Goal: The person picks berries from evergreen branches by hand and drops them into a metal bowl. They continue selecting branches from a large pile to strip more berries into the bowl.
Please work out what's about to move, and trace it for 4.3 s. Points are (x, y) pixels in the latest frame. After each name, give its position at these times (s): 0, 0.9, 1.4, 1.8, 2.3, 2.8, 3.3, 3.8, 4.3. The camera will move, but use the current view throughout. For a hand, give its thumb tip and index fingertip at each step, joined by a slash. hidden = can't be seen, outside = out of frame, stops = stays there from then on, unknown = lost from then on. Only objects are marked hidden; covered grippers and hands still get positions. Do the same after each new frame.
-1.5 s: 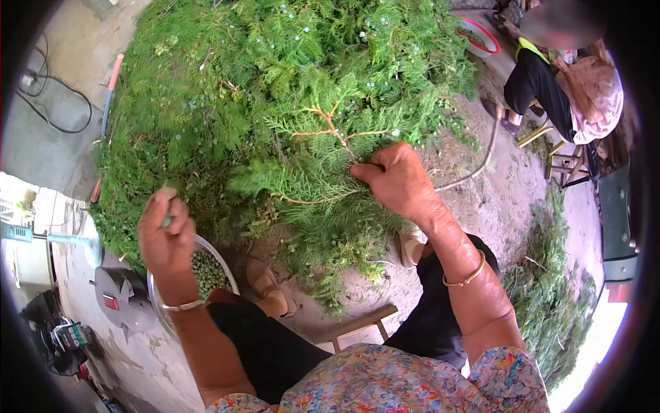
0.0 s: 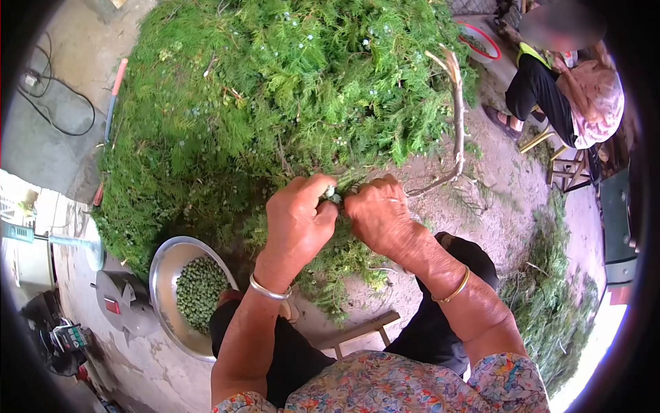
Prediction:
evergreen branch with long bare stem: (376, 192) (355, 190) (456, 156) (472, 174) (368, 143) hidden hidden hidden hidden
left hand: (325, 199)/(328, 186) (172, 176)/(177, 173) (137, 256)/(144, 258) (252, 278)/(231, 256) (327, 234)/(328, 237) (509, 217)/(519, 198) (346, 221)/(334, 227) (338, 228)/(327, 221) (333, 236)/(322, 229)
right hand: (360, 214)/(357, 213) (356, 198)/(365, 194) (458, 111)/(421, 111) (475, 123)/(428, 127) (382, 173)/(376, 186) (361, 234)/(354, 227) (421, 230)/(421, 218) (410, 247)/(411, 231) (405, 256)/(405, 239)

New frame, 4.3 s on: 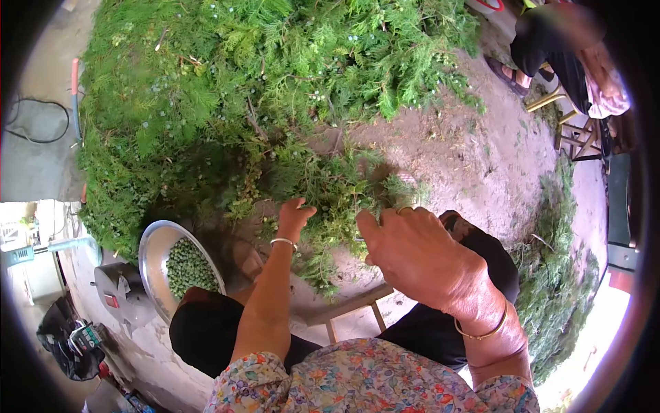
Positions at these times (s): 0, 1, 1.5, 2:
small evergreen sprig: (312, 180) (258, 130) (289, 111) (323, 97)
left hand: (313, 206)/(302, 197) (229, 149)/(246, 141) (245, 181)/(277, 154) (250, 209)/(257, 168)
right hand: (384, 252)/(383, 230) (283, 190)/(302, 177) (267, 132)/(284, 149) (309, 96)/(319, 111)

